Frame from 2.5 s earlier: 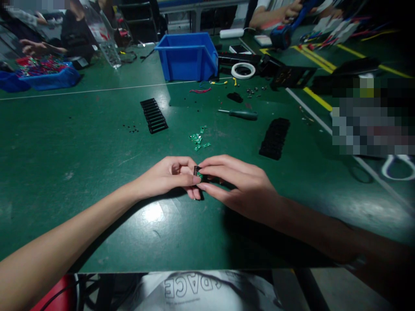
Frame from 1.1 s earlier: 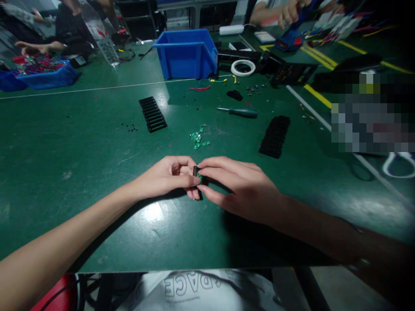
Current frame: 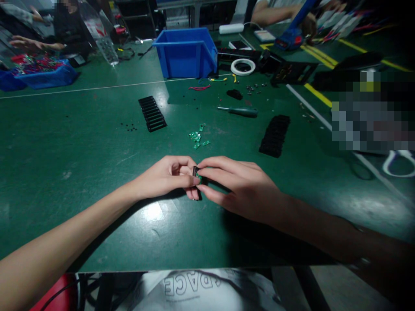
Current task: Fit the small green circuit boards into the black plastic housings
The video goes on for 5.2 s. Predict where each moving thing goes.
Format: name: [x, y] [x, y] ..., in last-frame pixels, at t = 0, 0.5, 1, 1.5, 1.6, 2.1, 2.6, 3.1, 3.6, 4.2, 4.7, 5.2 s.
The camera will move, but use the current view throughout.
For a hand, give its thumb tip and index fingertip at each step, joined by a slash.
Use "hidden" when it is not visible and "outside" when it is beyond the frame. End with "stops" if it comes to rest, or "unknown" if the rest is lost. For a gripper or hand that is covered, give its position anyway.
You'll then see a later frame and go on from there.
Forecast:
right hand: [203, 184]/[198, 178] [201, 183]/[199, 178] [202, 182]/[198, 177] [204, 183]/[199, 177] [204, 184]/[198, 176] [203, 185]/[197, 174] [202, 181]/[197, 172] [203, 180]/[197, 171] [202, 182]/[194, 170] [205, 182]/[198, 173] stops

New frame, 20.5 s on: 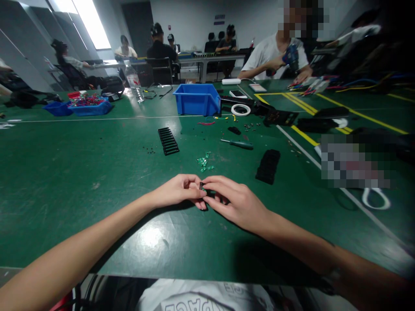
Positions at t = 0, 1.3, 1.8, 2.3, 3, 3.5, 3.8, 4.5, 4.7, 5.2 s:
left hand: [209, 193]/[202, 193] [211, 196]/[203, 193] [212, 197]/[204, 193] [210, 196]/[203, 195] [211, 202]/[205, 198] [211, 203]/[205, 199] [210, 206]/[204, 198] stops

